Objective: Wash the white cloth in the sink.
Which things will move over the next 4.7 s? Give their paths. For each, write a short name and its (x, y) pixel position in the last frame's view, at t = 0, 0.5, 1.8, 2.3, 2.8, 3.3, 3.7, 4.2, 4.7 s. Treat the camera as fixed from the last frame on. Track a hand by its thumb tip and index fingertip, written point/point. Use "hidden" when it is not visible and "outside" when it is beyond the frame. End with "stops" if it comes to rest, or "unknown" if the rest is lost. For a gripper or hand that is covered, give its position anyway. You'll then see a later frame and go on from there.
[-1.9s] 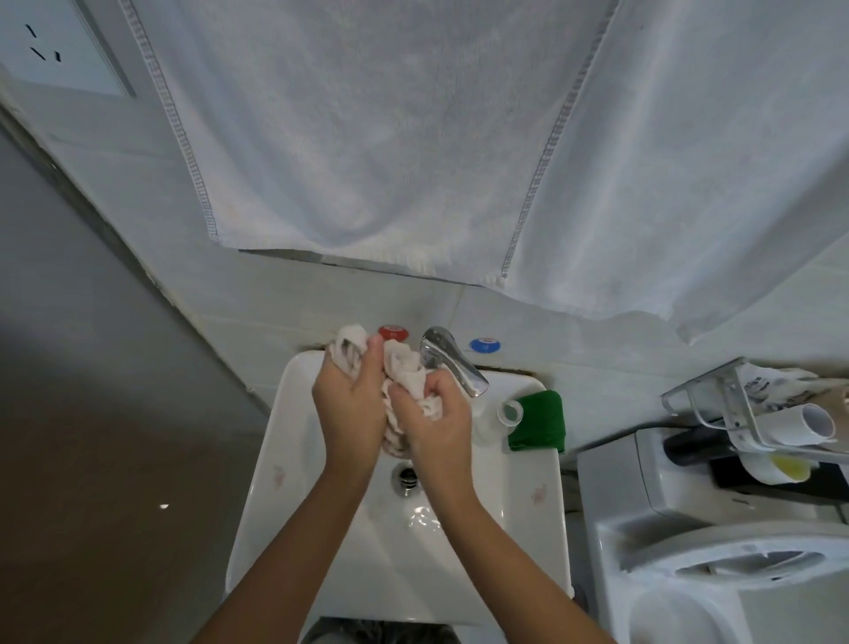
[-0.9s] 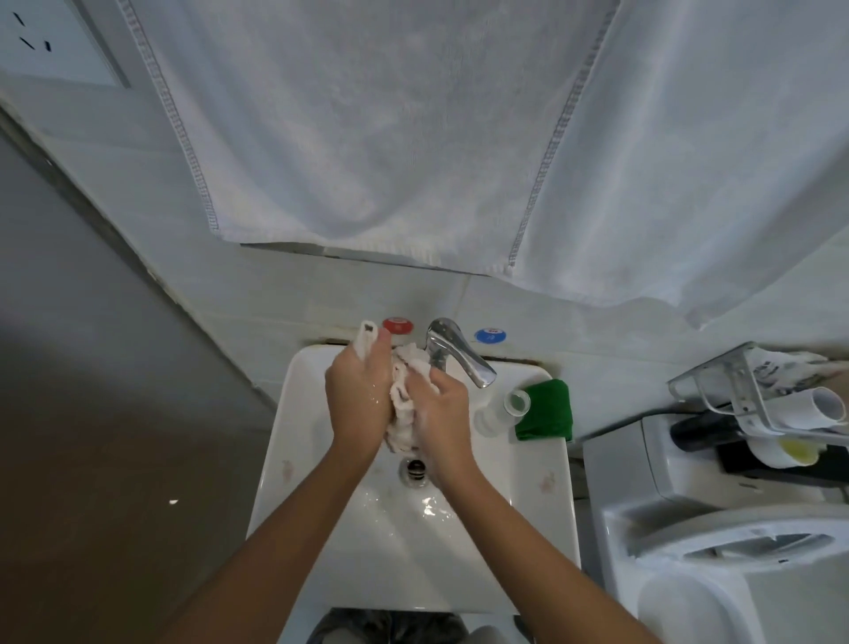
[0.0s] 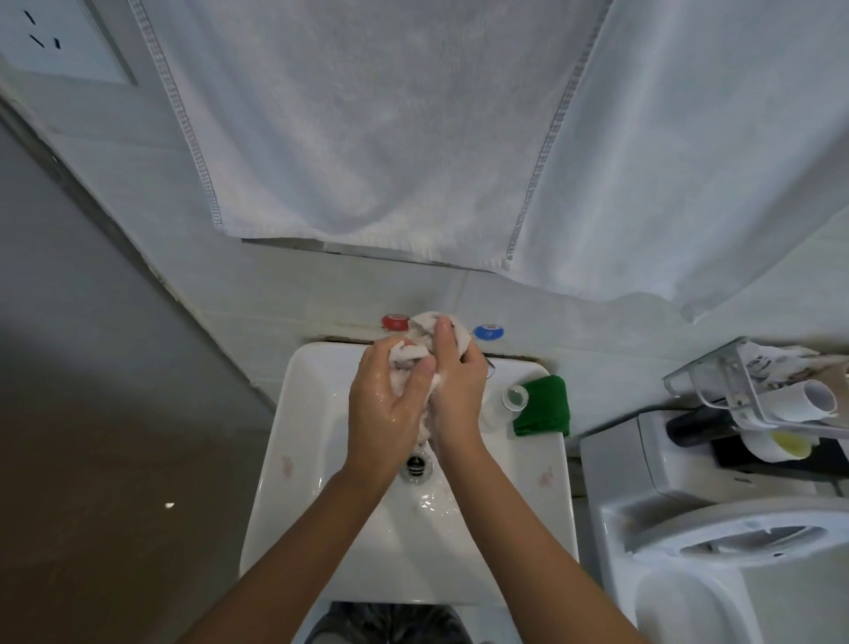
white cloth: (417, 356) (443, 363) (424, 347) (404, 384) (445, 389) (429, 372) (427, 369) (424, 371) (400, 385)
left hand: (431, 352)/(419, 337) (456, 365)/(457, 379) (407, 318)/(415, 339) (382, 321)/(392, 342) (421, 357)/(439, 372) (412, 328)/(410, 327) (409, 342)/(419, 368) (399, 354)/(413, 383) (380, 355)/(392, 380)
right hand: (438, 321)/(421, 328) (452, 324)/(442, 347) (431, 332)/(422, 351) (412, 363)/(396, 386) (438, 345)/(437, 355) (433, 342)/(423, 352) (435, 342)/(427, 364) (427, 350)/(420, 367) (407, 368)/(395, 389)

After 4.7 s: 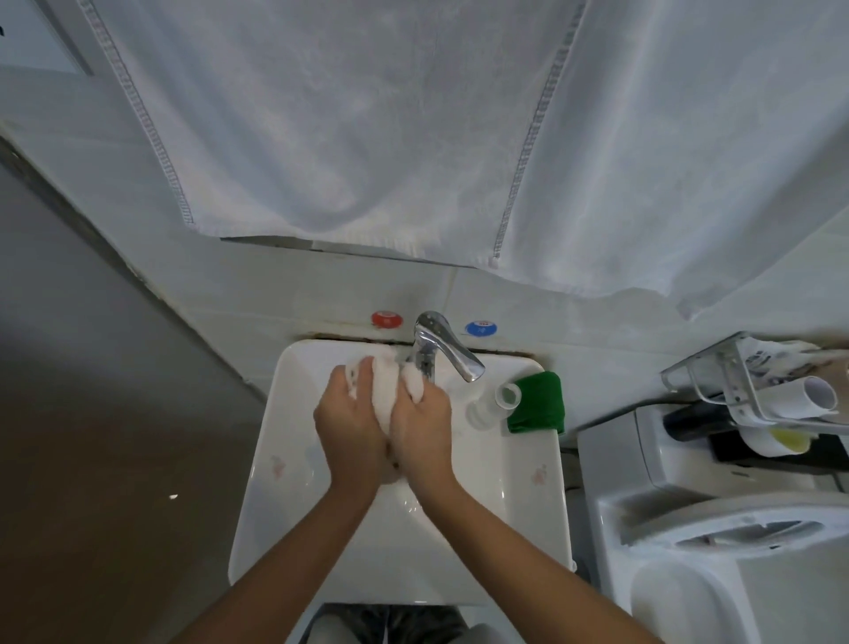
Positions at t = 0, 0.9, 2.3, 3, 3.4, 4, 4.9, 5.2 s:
white cloth: (385, 388) (394, 377) (376, 474) (415, 446) (408, 412) (415, 445) (417, 432) (419, 435)
left hand: (363, 358)/(376, 383) (369, 358)/(382, 376) (382, 458)/(382, 440) (428, 427)/(423, 414) (403, 397)/(399, 397) (400, 402)/(404, 419) (409, 401)/(408, 409) (411, 408)/(417, 414)
right hand: (393, 370)/(381, 391) (399, 364)/(383, 376) (444, 381)/(459, 369) (429, 411)/(423, 411) (418, 413)/(414, 408) (432, 402)/(425, 410) (428, 413)/(419, 415) (421, 415)/(414, 405)

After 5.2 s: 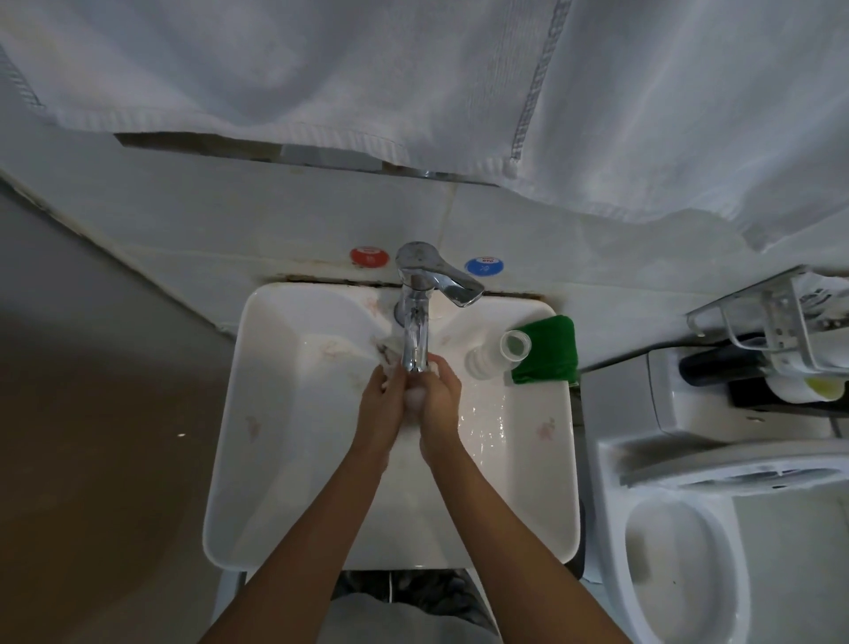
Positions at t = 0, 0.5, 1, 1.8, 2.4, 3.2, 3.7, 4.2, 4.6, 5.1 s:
left hand: (401, 363)/(409, 368) (384, 342)/(408, 361) (402, 360)/(409, 379) (408, 378)/(403, 360) (403, 361)/(406, 376) (418, 377)/(416, 376) (383, 364)/(399, 384) (413, 372)/(402, 367) (393, 367)/(399, 386) (384, 350)/(391, 370)
right hand: (414, 370)/(405, 359) (403, 364)/(392, 366) (415, 371)/(406, 378) (416, 367)/(415, 368) (418, 359)/(407, 366) (417, 372)/(408, 368) (402, 369)/(395, 369) (427, 377)/(429, 365) (401, 373)/(396, 389) (404, 360)/(405, 355)

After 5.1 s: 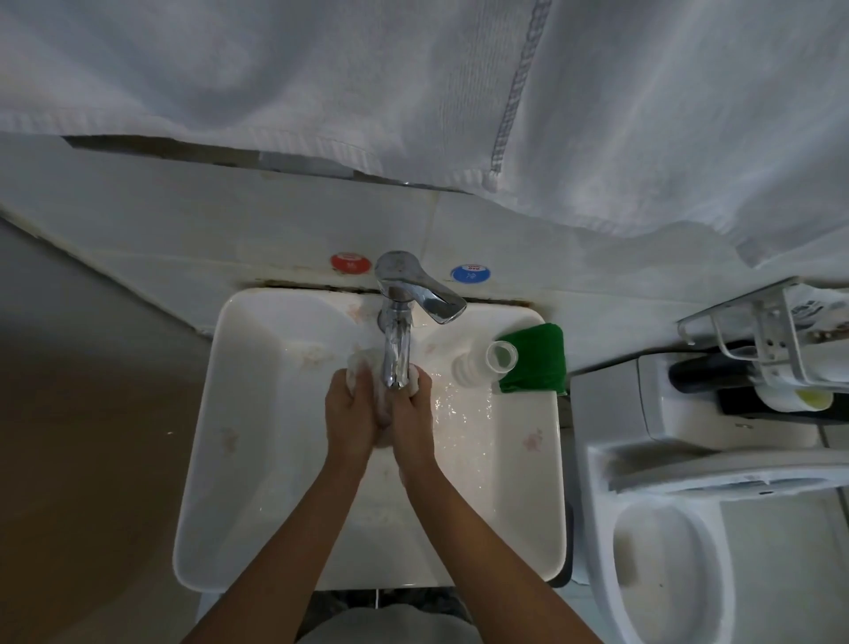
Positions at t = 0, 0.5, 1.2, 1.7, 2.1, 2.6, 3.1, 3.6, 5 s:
white cloth: (379, 401) (391, 420) (390, 404) (397, 417) (395, 423) (397, 419) (392, 418) (397, 420) (390, 418)
left hand: (365, 361)/(373, 382) (392, 368)/(378, 363) (374, 374)/(380, 388) (399, 388)/(374, 376) (375, 379)/(370, 387) (377, 374)/(376, 377) (387, 416)/(378, 383) (385, 383)/(367, 363) (375, 382)/(372, 376)
right hand: (385, 373)/(388, 366) (396, 395)/(411, 364) (392, 380)/(381, 399) (422, 374)/(411, 380) (397, 397)/(403, 386) (406, 413)/(397, 371) (385, 393)/(409, 357) (396, 404)/(412, 372) (390, 393)/(379, 398)

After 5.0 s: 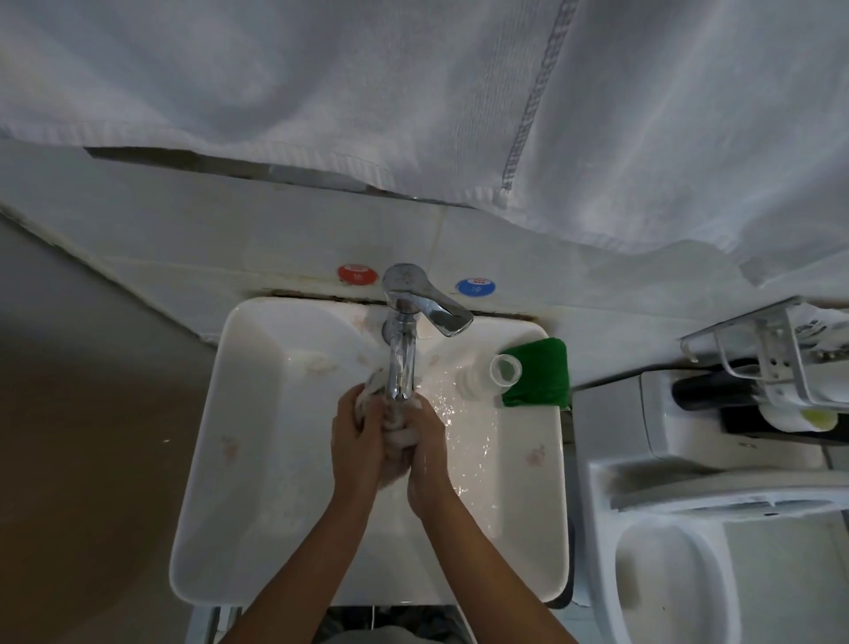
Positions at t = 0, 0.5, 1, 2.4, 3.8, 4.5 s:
left hand: (379, 393)/(375, 387) (386, 375)/(387, 379) (382, 386)/(375, 392) (367, 390)/(377, 405) (390, 395)/(392, 388) (383, 398)/(373, 386)
right hand: (394, 405)/(383, 409) (398, 383)/(399, 389) (399, 392)/(387, 401) (422, 380)/(402, 392) (389, 402)/(375, 414) (391, 409)/(380, 393)

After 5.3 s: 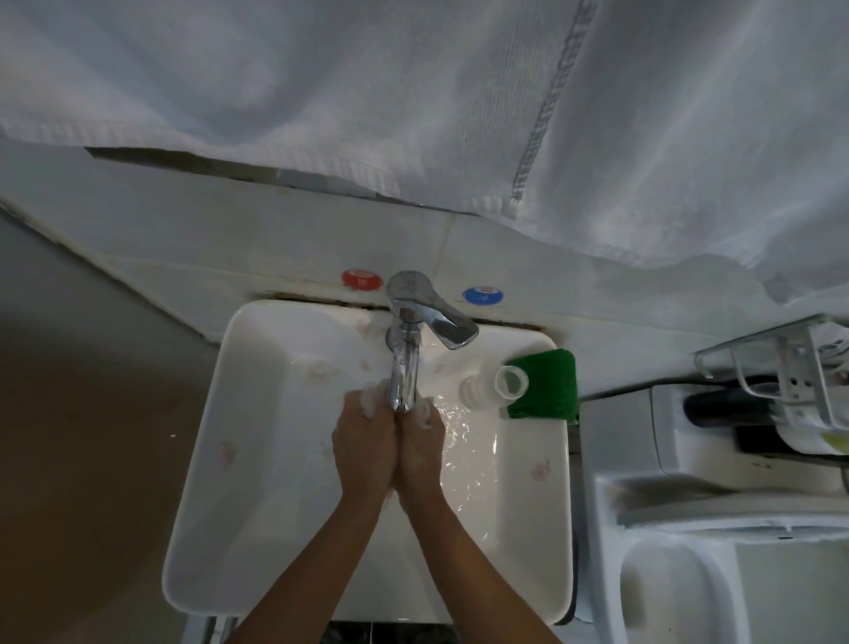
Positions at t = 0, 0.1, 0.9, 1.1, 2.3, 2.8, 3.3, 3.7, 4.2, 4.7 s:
white cloth: (391, 412) (391, 418) (395, 438) (395, 424) (394, 437) (407, 424) (406, 428) (396, 420) (391, 422) (394, 439)
left hand: (382, 387)/(381, 405) (374, 388)/(386, 411) (411, 415)/(399, 377) (403, 400)/(398, 396) (399, 407)/(380, 395) (400, 419)/(345, 378) (405, 389)/(393, 376) (384, 396)/(391, 398) (374, 389)/(391, 422) (395, 383)/(410, 396)
right hand: (393, 398)/(389, 414) (389, 394)/(388, 420) (389, 399)/(396, 383) (401, 404)/(393, 415) (390, 399)/(401, 384) (434, 391)/(427, 392) (424, 390)/(436, 367) (394, 406)/(414, 386) (399, 409)/(397, 436) (406, 392)/(405, 404)

